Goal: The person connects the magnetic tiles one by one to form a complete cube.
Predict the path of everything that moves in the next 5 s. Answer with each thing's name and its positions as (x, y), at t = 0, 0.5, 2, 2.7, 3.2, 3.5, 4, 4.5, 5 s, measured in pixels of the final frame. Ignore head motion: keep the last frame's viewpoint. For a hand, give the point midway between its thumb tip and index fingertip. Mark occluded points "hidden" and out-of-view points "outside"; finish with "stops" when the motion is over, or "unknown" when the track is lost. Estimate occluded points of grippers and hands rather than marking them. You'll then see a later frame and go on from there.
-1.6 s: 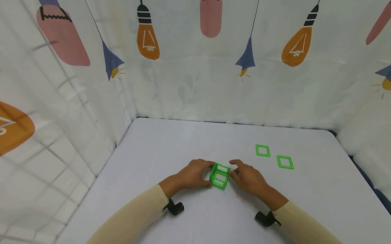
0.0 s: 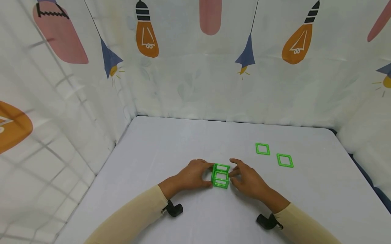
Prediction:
right hand: (225, 171) (226, 171) (252, 151) (260, 148) (262, 147) stops

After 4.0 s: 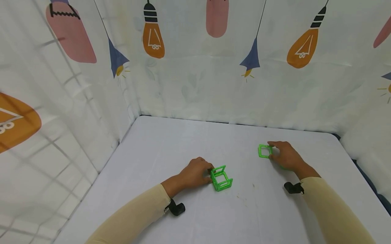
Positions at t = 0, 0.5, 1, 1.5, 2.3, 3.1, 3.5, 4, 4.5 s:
green square magnetic tile: (266, 151) (267, 151) (266, 152) (263, 152) (251, 156) (244, 162) (241, 163) (237, 166) (235, 168)
right hand: (265, 150) (266, 151) (266, 150) (264, 151) (252, 157) (244, 163) (241, 165) (238, 167) (235, 169)

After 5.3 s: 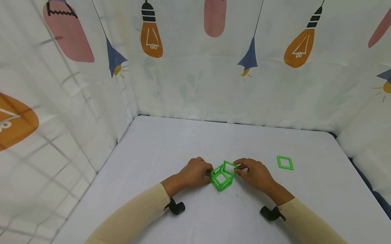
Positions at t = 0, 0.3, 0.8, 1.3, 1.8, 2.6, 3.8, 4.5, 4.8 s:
right hand: (230, 171) (229, 173) (228, 175) (227, 176) (227, 175) (226, 177) (267, 161) (281, 161) (284, 161)

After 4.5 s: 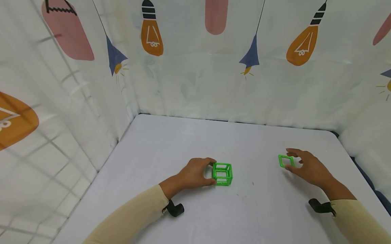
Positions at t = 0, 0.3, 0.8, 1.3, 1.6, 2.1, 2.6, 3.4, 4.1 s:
green square magnetic tile: (287, 161) (287, 161) (287, 161) (287, 161) (285, 161) (279, 160) (268, 160) (256, 162) (247, 164)
right hand: (282, 160) (286, 160) (288, 163) (287, 162) (286, 161) (279, 159) (269, 158) (257, 159) (247, 162)

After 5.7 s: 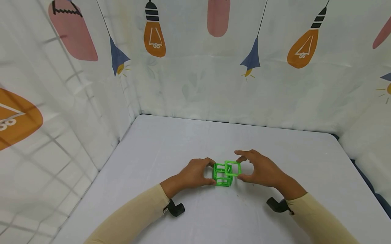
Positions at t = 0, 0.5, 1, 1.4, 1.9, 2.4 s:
green square magnetic tile: (233, 168) (229, 170) (225, 170) stops
right hand: (231, 166) (228, 168) (224, 168) stops

